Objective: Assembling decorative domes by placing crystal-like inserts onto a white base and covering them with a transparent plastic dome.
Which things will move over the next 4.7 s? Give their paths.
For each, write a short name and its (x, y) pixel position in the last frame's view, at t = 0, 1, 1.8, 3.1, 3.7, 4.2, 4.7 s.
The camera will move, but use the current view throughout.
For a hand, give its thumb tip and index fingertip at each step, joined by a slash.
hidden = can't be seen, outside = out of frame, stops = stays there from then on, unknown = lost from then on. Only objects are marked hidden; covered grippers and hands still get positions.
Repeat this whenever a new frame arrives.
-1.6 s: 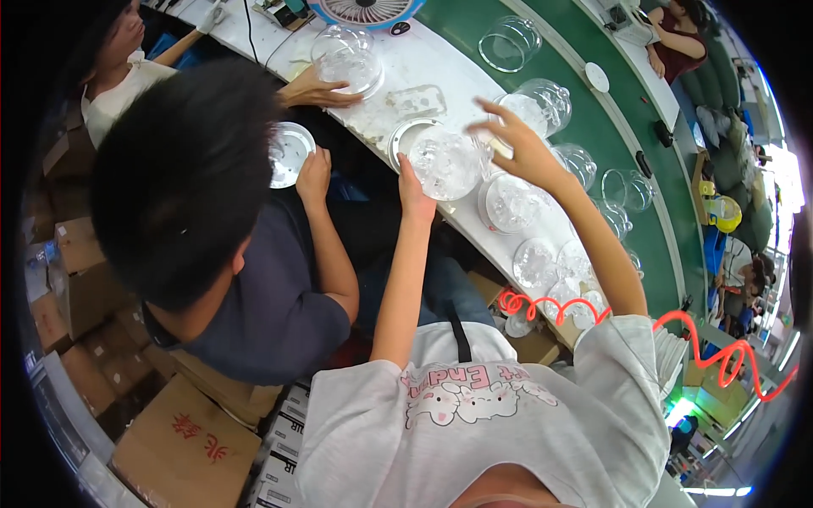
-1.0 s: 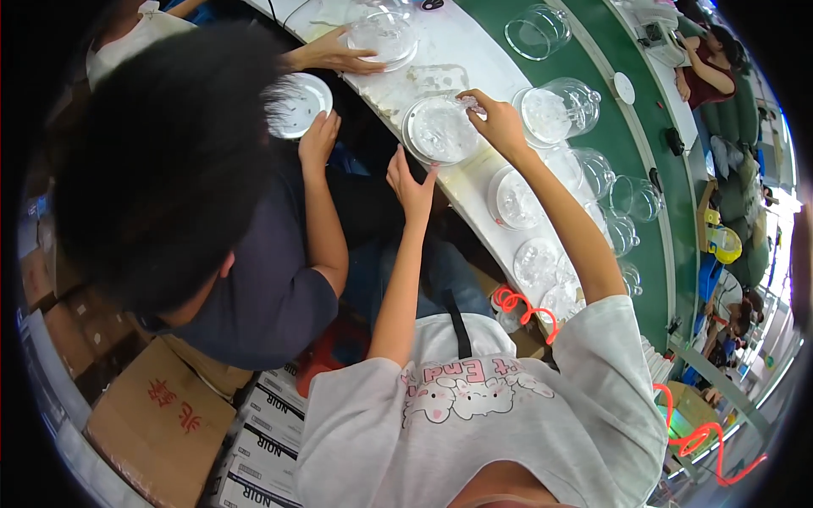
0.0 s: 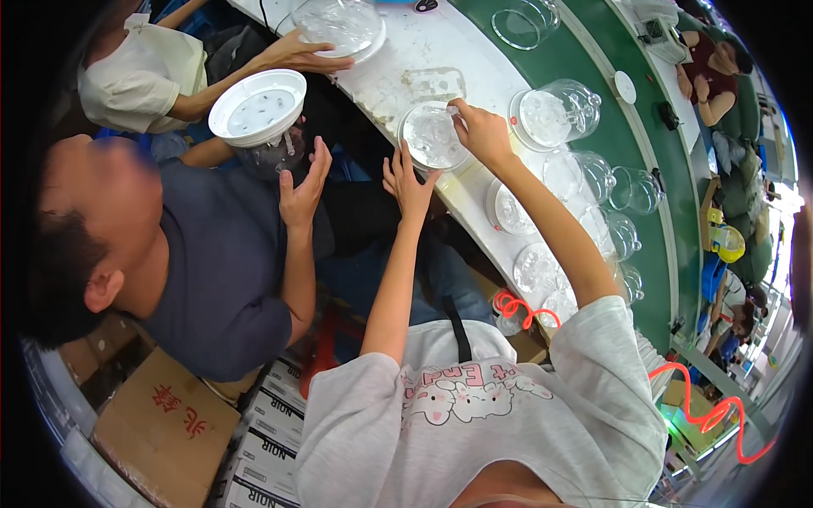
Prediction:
crystal-like insert: (434, 135) (445, 119) (467, 116) (477, 133) stops
white ring base: (434, 138) (433, 125) (447, 121) (482, 140) stops
transparent plastic dome: (525, 20) (536, 6) (509, 29) (472, 29) stops
transparent plastic dome: (634, 190) (634, 190) (634, 190) (675, 123) (533, 85) (512, 81) (517, 88)
left hand: (441, 171)/(403, 142) (440, 159)/(402, 123) (440, 159)/(395, 123) (452, 248)/(434, 222) (440, 255)/(420, 230) (441, 264)/(426, 236) (452, 246)/(457, 225)
right hand: (457, 119)/(453, 107) outside (503, 12)/(508, 0) (696, 115)/(703, 116) (522, 40)/(524, 29) (505, 58)/(509, 43) (501, 363)/(495, 346)

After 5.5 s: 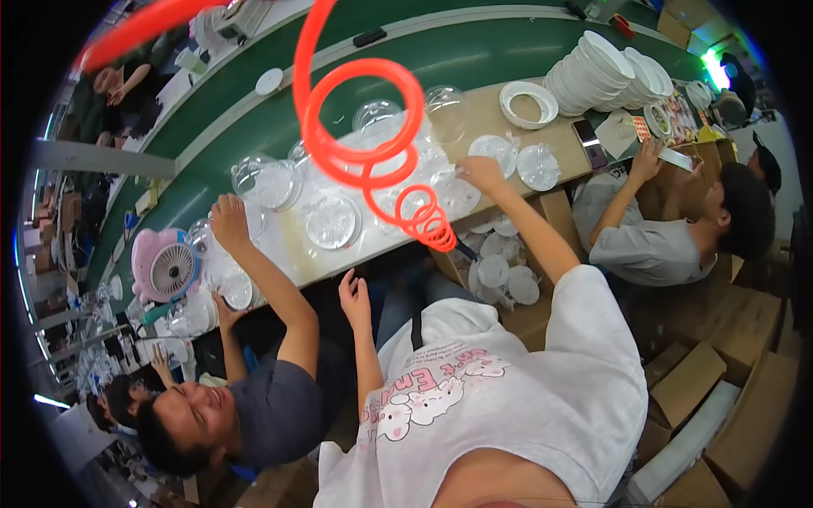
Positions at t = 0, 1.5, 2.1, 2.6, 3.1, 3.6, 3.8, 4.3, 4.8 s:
white ring base: (527, 103) (564, 104) (485, 217) (507, 297) (480, 301) (479, 293) (477, 294) (462, 284) (361, 306)
crystal-like insert: (455, 190) (601, 280) (547, 256) (503, 363) (465, 347) (442, 345) (439, 344) (449, 306) (355, 305)
left hand: (361, 280)/(351, 271) (555, 96)/(553, 90) (489, 248)/(501, 215) (457, 255)/(501, 257) (427, 253)/(454, 257) (420, 254)/(455, 245) (417, 255)/(453, 244) (393, 250)/(435, 234) (322, 303)/(342, 285)
right hand: (459, 178)/(460, 167) (603, 309)/(605, 298) (588, 308)/(590, 280) (563, 361)/(566, 346) (524, 344)/(534, 333) (488, 347)/(498, 335) (482, 350)/(492, 336) (463, 364)/(463, 347) (402, 306)/(401, 273)

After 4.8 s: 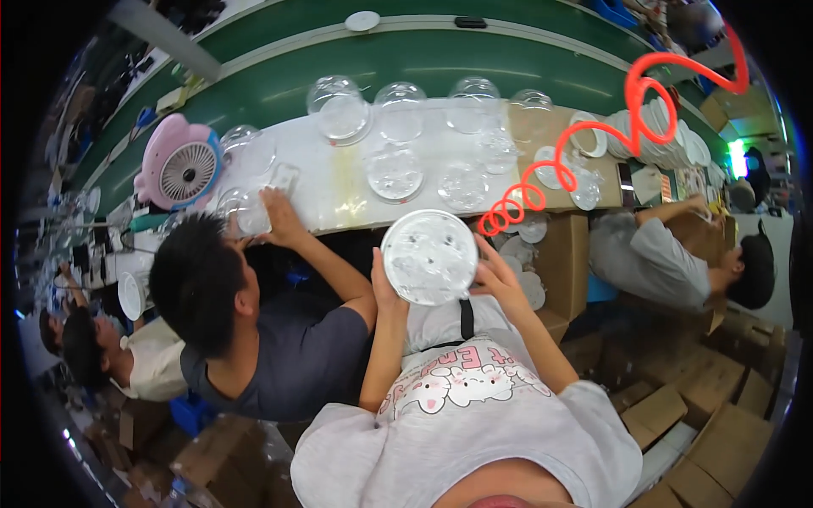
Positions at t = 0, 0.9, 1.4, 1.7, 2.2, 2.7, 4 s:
white ring base: (429, 258) (346, 189) (333, 186) stops
crystal-like insert: (429, 254) (346, 185) (332, 182) stops
white ring base: (587, 135) (587, 135) (587, 133) (585, 134) (564, 260) (386, 253) (402, 228)
crystal-like insert: (464, 184) (464, 184) (464, 184) (464, 184) (464, 184) (464, 184) (409, 207)
left hand: (378, 247)/(403, 235) (312, 211)/(308, 208) (364, 240)/(357, 235) (389, 258)/(387, 250) (476, 259)/(504, 232) (347, 263)/(342, 248) (366, 221)/(368, 209)
right hand: (480, 265)/(479, 236) (349, 219)/(349, 202) (579, 149)/(580, 149) (575, 136)/(575, 136) (573, 294)/(569, 295) (475, 176)/(491, 160) (443, 175)/(441, 157)

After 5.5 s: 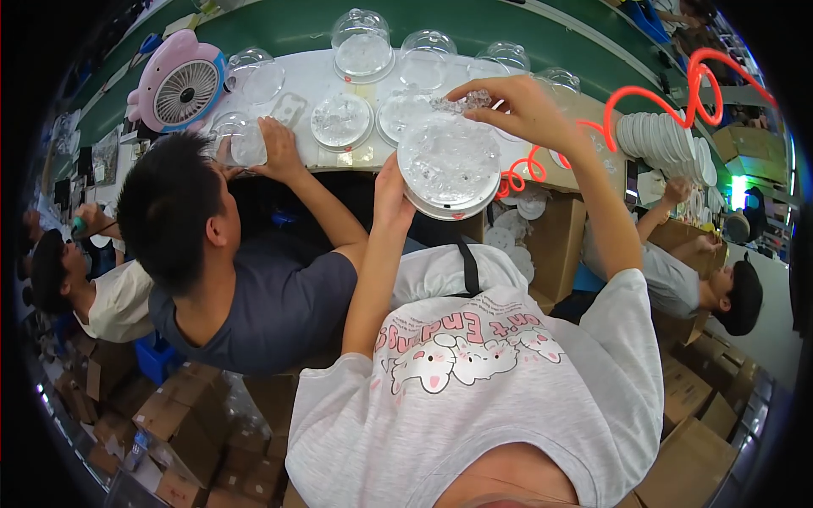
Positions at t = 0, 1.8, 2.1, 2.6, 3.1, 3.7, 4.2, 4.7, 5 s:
white ring base: (342, 123) (342, 123) (342, 123) (342, 123) (342, 123) (342, 123) (342, 123) (298, 125) (281, 130)
crystal-like insert: (340, 118) (340, 118) (340, 118) (340, 118) (340, 118) (340, 118) (340, 118) (298, 121) (280, 127)
white ring base: (450, 175) (448, 252) (452, 250) (456, 249) (457, 249) (459, 193) (466, 145) (429, 128) (415, 122)
crystal-like insert: (450, 155) (453, 243) (457, 243) (461, 241) (462, 240) (459, 186) (465, 141) (429, 126) (414, 119)
white base with crystal insert: (406, 114) (406, 114) (406, 114) (406, 114) (406, 114) (406, 114) (406, 114) (366, 113) (351, 109)
left hand: (405, 154)/(414, 143) (412, 218)/(424, 218) (412, 211)/(429, 215) (419, 208)/(435, 213) (424, 218)/(432, 212) (430, 170)/(430, 166) (392, 159)/(363, 158) (313, 148)/(271, 152) (298, 156)/(262, 167)
right hand: (473, 112)/(456, 95) (479, 209)/(469, 195) (491, 211)/(481, 196) (492, 210)/(482, 193) (488, 220)/(473, 197) (486, 185)/(484, 170) (497, 152)/(499, 142) (449, 137)/(450, 111) (436, 152)/(441, 135)

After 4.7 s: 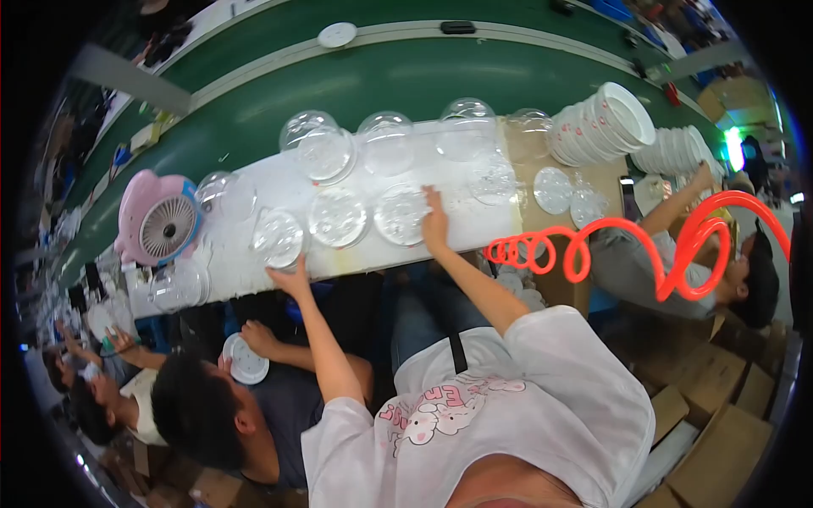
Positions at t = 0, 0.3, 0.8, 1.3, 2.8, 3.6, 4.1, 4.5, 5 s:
white ring base: (278, 241) (264, 249) (265, 261) stops
crystal-like insert: (277, 237) (262, 247) (262, 257) stops
white ring base: (404, 216) (389, 223) (386, 230) stops
crystal-like insert: (404, 212) (389, 219) (385, 225) stops
white ring base: (625, 116) (625, 116) (629, 117) (657, 350) (408, 290) (404, 290) (401, 293) (402, 291) (443, 262)
crystal-like insert: (493, 182) (493, 182) (493, 182) (493, 182) (499, 185) (439, 274) (418, 289) (416, 288) (457, 254)
white base with crystal insert: (338, 217) (319, 233) stops
left hand: (300, 255)/(263, 265) (289, 265)/(259, 280) (379, 270)/(348, 260) (424, 289)/(412, 262) (369, 297)/(361, 276) (386, 298)/(359, 270) (364, 307)/(356, 268) (353, 307)/(359, 266) (401, 263)/(408, 230)
right hand: (428, 214)/(422, 187) (416, 241)/(417, 220) (613, 122)/(621, 114) (671, 300)/(669, 300) (510, 183)/(514, 187) (486, 244)/(474, 235) (459, 265)/(452, 247) (452, 265)/(446, 247) (491, 238)/(485, 217)

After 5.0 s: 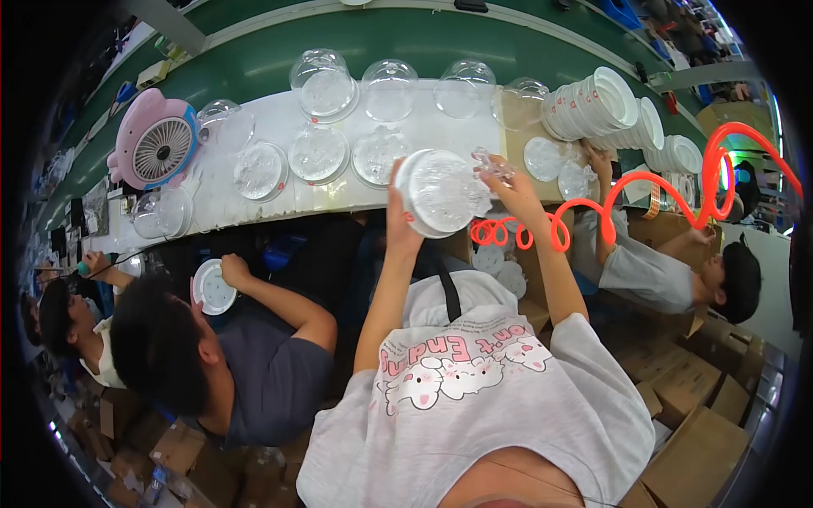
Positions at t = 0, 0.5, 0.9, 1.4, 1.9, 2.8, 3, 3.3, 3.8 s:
white ring base: (433, 194) (465, 170) (456, 161) (438, 160) (428, 154) stops
crystal-like insert: (447, 189) (470, 165) (456, 157) (439, 156) (429, 149) stops
white ring base: (615, 98) (615, 98) (615, 98) (615, 98) (615, 98) (638, 129) (578, 214) (537, 276) (389, 237)
left hand: (392, 186)/(403, 161) (439, 160)/(440, 156) (433, 188)/(427, 179) (393, 198)/(388, 188) (372, 202)/(366, 194) (421, 223)/(425, 219) (517, 252)/(524, 231) (517, 274)/(519, 247) (345, 253)/(352, 233)
right hand: (482, 174)/(478, 158) (487, 150)/(480, 139) (468, 151)/(470, 135) (448, 147)/(451, 136) (438, 212)/(437, 171) (642, 164)/(644, 153) (586, 258)/(584, 245) (535, 280)/(533, 269) (562, 161)/(560, 156)

